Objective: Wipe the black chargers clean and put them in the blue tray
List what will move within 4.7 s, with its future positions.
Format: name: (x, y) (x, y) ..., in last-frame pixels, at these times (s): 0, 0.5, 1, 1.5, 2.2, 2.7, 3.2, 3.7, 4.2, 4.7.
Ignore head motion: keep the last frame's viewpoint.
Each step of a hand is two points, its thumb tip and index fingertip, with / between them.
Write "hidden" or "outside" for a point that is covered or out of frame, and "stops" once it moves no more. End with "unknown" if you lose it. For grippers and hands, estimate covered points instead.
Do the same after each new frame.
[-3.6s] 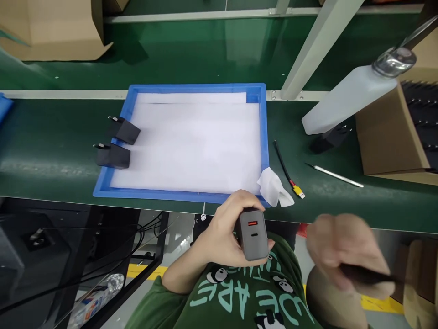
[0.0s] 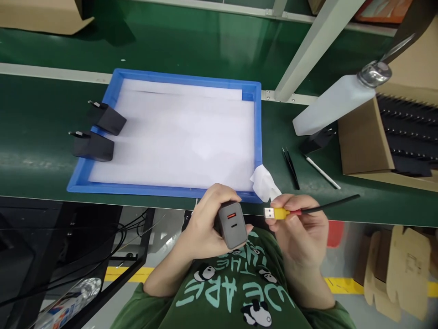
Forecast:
black charger: (233, 225) (245, 230) (247, 227) (246, 220) (243, 221) (248, 227) (247, 221) (250, 220) (249, 235) (250, 232)
short USB cable with yellow plug: (308, 210) (306, 226) (331, 262) (327, 261) (325, 260) (323, 240) (320, 243) (331, 221) (343, 247) (329, 215)
left hand: (251, 227)/(242, 204) (259, 231)/(256, 210) (250, 217)/(259, 210) (234, 211)/(250, 202) (236, 213)/(249, 204) (249, 214)/(253, 207) (244, 211)/(255, 203) (259, 232)/(256, 202) (251, 246)/(256, 217) (262, 246)/(256, 217)
right hand: (290, 214)/(290, 209) (280, 226)/(281, 224) (267, 236)/(271, 232) (262, 228)/(263, 224) (258, 226)/(257, 225) (262, 223)/(266, 222) (259, 222)/(259, 219) (272, 221)/(268, 214) (269, 243)/(268, 232) (272, 223)/(277, 242)

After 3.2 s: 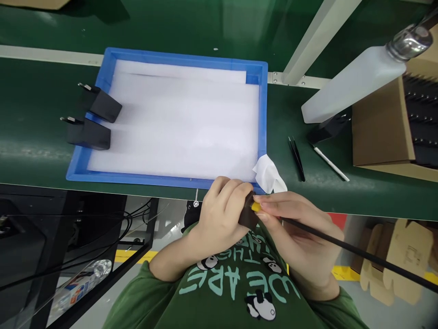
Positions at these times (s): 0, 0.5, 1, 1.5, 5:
black charger: (248, 212) (252, 211) (250, 226) (251, 223) (266, 235)
short USB cable with yellow plug: (332, 240) (336, 216) (345, 245) (332, 211) (289, 149)
left hand: (245, 202)/(257, 194) (261, 224)/(258, 193) (252, 238)/(258, 209) (263, 238)/(258, 208) (252, 258)/(264, 194)
right hand: (261, 214)/(261, 212) (275, 214)/(271, 206) (271, 236)/(270, 224) (275, 215)/(279, 235) (250, 280)/(258, 205)

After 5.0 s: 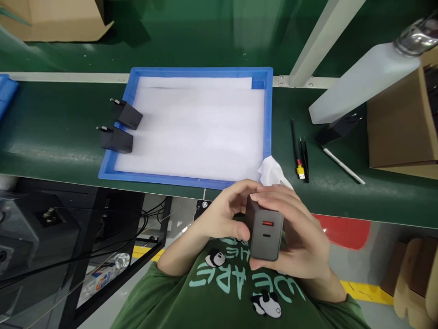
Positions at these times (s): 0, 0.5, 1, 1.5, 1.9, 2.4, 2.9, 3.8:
black charger: (265, 230) (269, 228) outside (403, 202) (347, 217) (344, 218) (342, 217) (343, 214)
left hand: (250, 249)/(266, 193) (259, 247)/(268, 193) (257, 201)/(268, 179) (304, 222)/(300, 184) (313, 249)/(317, 190) (311, 248)/(317, 188) (311, 242)/(313, 187) (313, 240)/(315, 187)
right hand: (248, 271)/(256, 201) (252, 264)/(263, 197) outside/(402, 187) (370, 208)/(426, 179) (320, 242)/(361, 189) (309, 236)/(364, 193) (304, 227)/(358, 186) (304, 231)/(352, 185)

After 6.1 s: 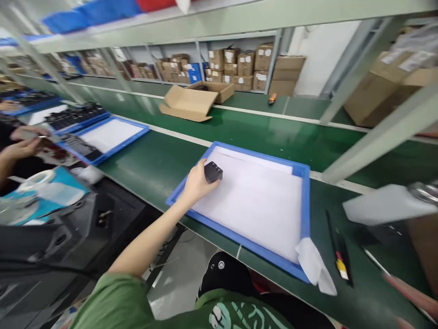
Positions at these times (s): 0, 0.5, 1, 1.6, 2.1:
black charger: (214, 172) (308, 274) (289, 234) (281, 227) (281, 227)
black charger: hidden (299, 253) (283, 233) (268, 227) (267, 218)
left hand: (220, 182)/(212, 161) (316, 298)/(290, 234) (278, 252)/(267, 220) (268, 249)/(263, 219) (269, 240)/(265, 213)

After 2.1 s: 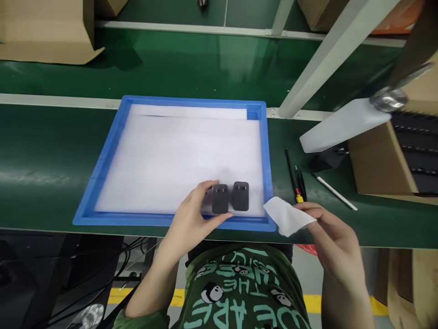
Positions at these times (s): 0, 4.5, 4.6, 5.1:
white wiping cloth: (287, 217) (347, 106) (347, 108) (342, 94)
white dispenser bottle with metal cap: (348, 122) hidden (331, 64) (307, 106)
right hand: (304, 217)/(302, 222) (408, 71)/(385, 74) (405, 77)/(381, 82) (379, 65)/(362, 76)

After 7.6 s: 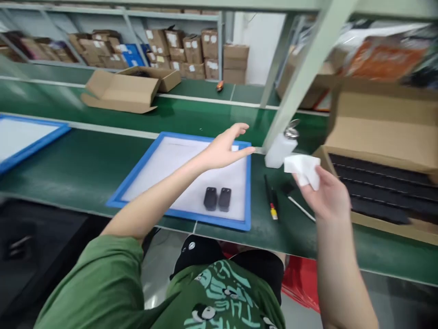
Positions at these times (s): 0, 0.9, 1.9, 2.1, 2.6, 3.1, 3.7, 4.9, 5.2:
black charger: (210, 198) (211, 203) (205, 207) (220, 223) (226, 224) (228, 229) (211, 246) (225, 233) (221, 238)
white wiping cloth: (303, 170) (223, 203) (202, 219) (225, 207) (237, 217) (227, 209) (215, 232) (224, 254) (227, 262)
left hand: (246, 153)/(243, 132) (208, 209)/(211, 190) (203, 210)/(213, 219) (210, 219)/(220, 205) (215, 227)/(213, 200) (238, 246)/(225, 206) (212, 277)/(223, 222) (225, 249)/(225, 213) (221, 282)/(225, 215)
right hand: (313, 167)/(308, 162) (235, 219)/(221, 200) (203, 233)/(203, 199) (227, 215)/(227, 186) (237, 224)/(239, 195) (226, 218)/(209, 209) (219, 246)/(205, 222) (232, 259)/(217, 248) (237, 258)/(224, 259)

